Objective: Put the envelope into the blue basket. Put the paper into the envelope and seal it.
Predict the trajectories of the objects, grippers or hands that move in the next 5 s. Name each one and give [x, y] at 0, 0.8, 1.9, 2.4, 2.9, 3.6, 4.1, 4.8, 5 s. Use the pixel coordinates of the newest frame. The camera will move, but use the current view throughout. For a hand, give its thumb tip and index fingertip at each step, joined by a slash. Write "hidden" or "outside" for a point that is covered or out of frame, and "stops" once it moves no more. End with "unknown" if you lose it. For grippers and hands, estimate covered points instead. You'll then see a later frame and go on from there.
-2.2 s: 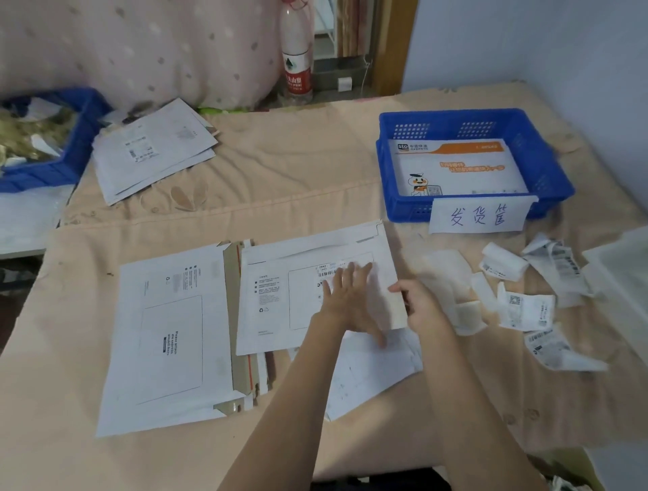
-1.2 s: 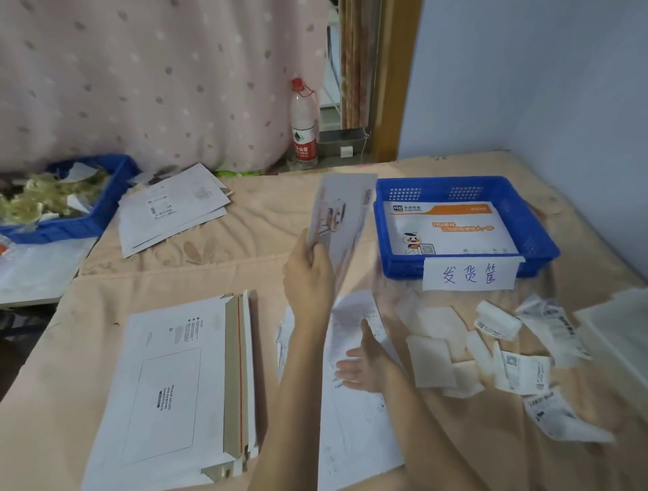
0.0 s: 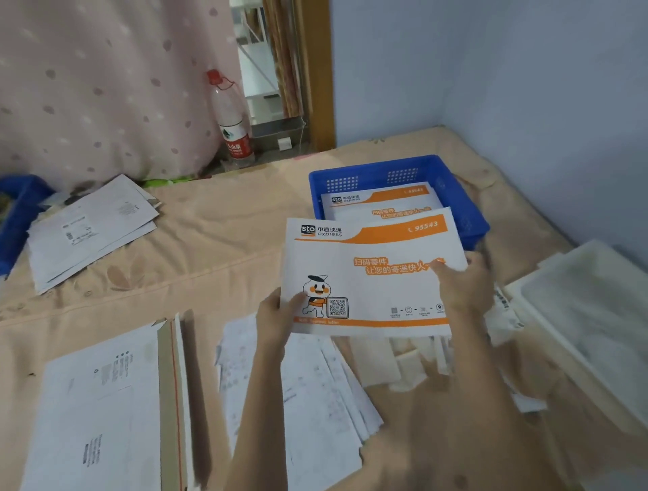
white and orange express envelope: [373, 273] [389, 215] stops
white cardboard express envelope: [106, 425] [106, 425] [106, 425] [106, 425] [106, 425] [179, 402] [191, 381] stops
left hand: [306, 295]/[304, 294] [343, 218]/[333, 221] [269, 261]/[273, 267] [150, 379]/[157, 380] [80, 434]/[85, 433] [118, 425]/[102, 419] [157, 408]/[123, 379] [144, 408]/[139, 373] [143, 392]/[142, 360]
right hand: [436, 260]/[458, 258] [429, 207]/[451, 189] [330, 247]/[324, 250] [224, 347]/[217, 352] [172, 412]/[169, 422] [169, 405]/[171, 390] [184, 384]/[188, 378] [183, 385]/[184, 377] [185, 379]/[186, 372]

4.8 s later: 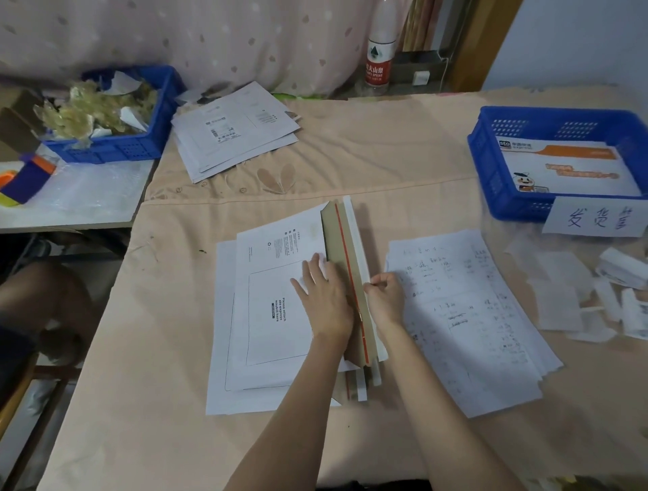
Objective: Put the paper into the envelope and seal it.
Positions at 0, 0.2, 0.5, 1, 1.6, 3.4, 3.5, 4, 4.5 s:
white cardboard express envelope: [306, 294] [306, 293] [314, 295] [315, 294] [318, 294] [299, 298] [297, 296] [303, 293] [362, 285]
left hand: [331, 300]/[326, 267] [333, 285]/[330, 257] [344, 278]/[331, 254] [356, 278]/[350, 258] [358, 291]/[355, 262] [316, 281]/[320, 244] [322, 273]/[320, 242] [306, 269]/[311, 241] [367, 266]/[380, 238]
right hand: [369, 287]/[371, 281] [372, 282]/[374, 276] [379, 284]/[382, 277] [380, 284]/[384, 279] [387, 288]/[388, 278] unknown

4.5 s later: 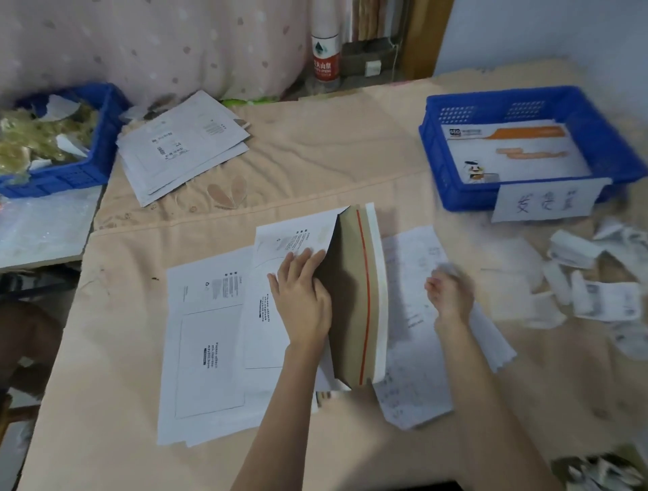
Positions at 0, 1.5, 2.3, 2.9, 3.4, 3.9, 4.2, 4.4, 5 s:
white cardboard express envelope: [309, 302] [342, 297] [361, 295] [375, 291] [382, 288] [385, 286] [384, 283] [383, 283] [394, 280]
handwritten paper sheet: [425, 324] [456, 287] [434, 286] [425, 277] [414, 271] [416, 272] [421, 274] stops
left hand: [309, 284]/[321, 253] [366, 276]/[370, 247] [390, 273]/[393, 238] [399, 270]/[397, 230] [399, 268]/[400, 229] [405, 263]/[402, 228] [398, 259]/[400, 223] [398, 260]/[400, 226] [402, 254]/[404, 224]
right hand: [434, 271]/[433, 276] [523, 246]/[512, 236] [446, 268]/[450, 253] [429, 289]/[421, 266] [422, 291]/[425, 254] [421, 302]/[427, 254] [419, 300]/[420, 283] [421, 303]/[417, 288] [432, 288]/[436, 271]

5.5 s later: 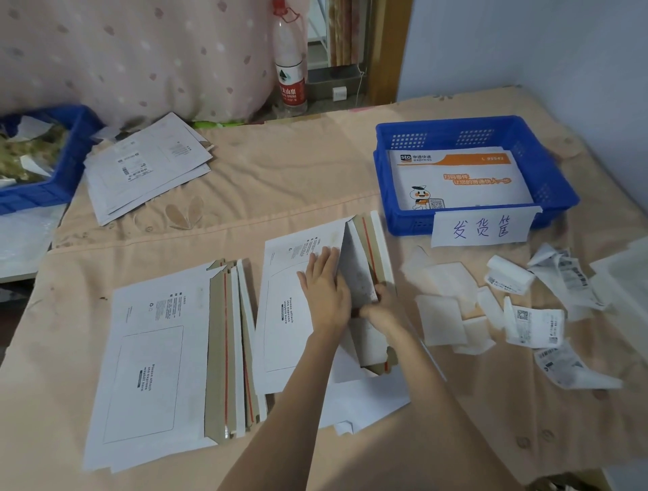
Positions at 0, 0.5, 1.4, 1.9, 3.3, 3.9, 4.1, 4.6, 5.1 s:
white cardboard express envelope: [320, 306] [321, 306] [323, 307] [315, 317] [339, 301] [338, 307] [342, 309] [347, 321] [343, 319]
handwritten paper sheet: [357, 294] [356, 289] [359, 285] [363, 311] [363, 311] [346, 262] [345, 266] stops
left hand: [331, 274]/[334, 247] [332, 274]/[335, 247] [339, 278]/[339, 251] [356, 283]/[345, 261] [297, 273]/[259, 273] [321, 280]/[307, 243] [322, 281]/[302, 249] [320, 290]/[311, 266] [318, 289]/[323, 260]
right hand: [359, 313]/[364, 294] [353, 317]/[357, 316] [365, 303]/[359, 310] [393, 311]/[390, 302] [400, 275]/[418, 249] [378, 281]/[388, 252] [377, 282]/[388, 256] [359, 286]/[367, 261] [358, 289]/[369, 272]

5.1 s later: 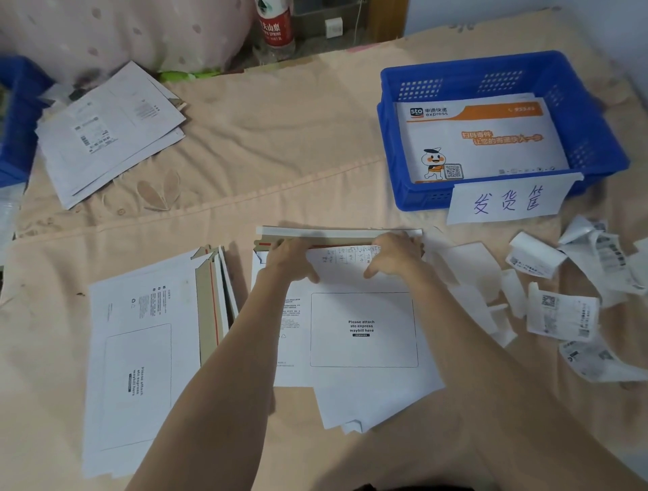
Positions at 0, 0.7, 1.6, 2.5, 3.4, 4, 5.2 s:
white cardboard express envelope: [346, 311] [348, 311] [349, 317] [352, 313] [355, 315] [351, 317] [363, 334]
left hand: [318, 279]/[322, 243] [322, 273]/[310, 269] [312, 287]/[302, 267] [314, 281]/[290, 272] [319, 276]/[295, 274] [314, 283]/[276, 256] [308, 320]/[284, 290]
right hand: [363, 277]/[375, 256] [368, 270]/[358, 250] [370, 277]/[380, 264] [367, 267]/[374, 258] [369, 269]/[382, 262] [379, 274]/[382, 266] [319, 319]/[298, 296]

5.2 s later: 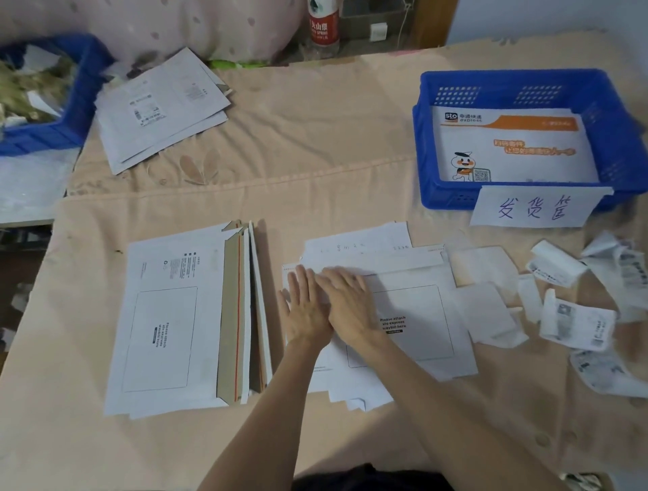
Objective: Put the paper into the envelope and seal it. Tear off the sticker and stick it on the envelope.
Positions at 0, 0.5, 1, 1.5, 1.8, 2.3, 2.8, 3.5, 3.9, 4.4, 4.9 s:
white cardboard express envelope: [377, 319] [374, 320] [361, 321] [381, 318] [381, 329] stops
small curled white sticker: [530, 298] [530, 298] [530, 298] [530, 298] [535, 297] [519, 287] [508, 280] [495, 275] [489, 277] [484, 284] [479, 289]
left hand: [325, 299]/[305, 268] [324, 301]/[307, 268] [411, 282]/[415, 267] [426, 254]/[425, 249] [521, 301]/[527, 297] [527, 293]/[529, 298] [509, 297]/[507, 295] [489, 286]/[492, 291] [484, 279]/[490, 284] [483, 282]/[485, 289] [490, 281]/[491, 288]
right hand: [336, 299]/[318, 275] [339, 292]/[321, 273] [414, 290]/[425, 259] [482, 275]/[489, 251] [540, 314]/[560, 306] [538, 298]/[526, 283] [517, 291]/[517, 284] [502, 288]/[496, 286] [500, 279]/[496, 293] [508, 290]/[494, 298] [495, 288]/[491, 292]

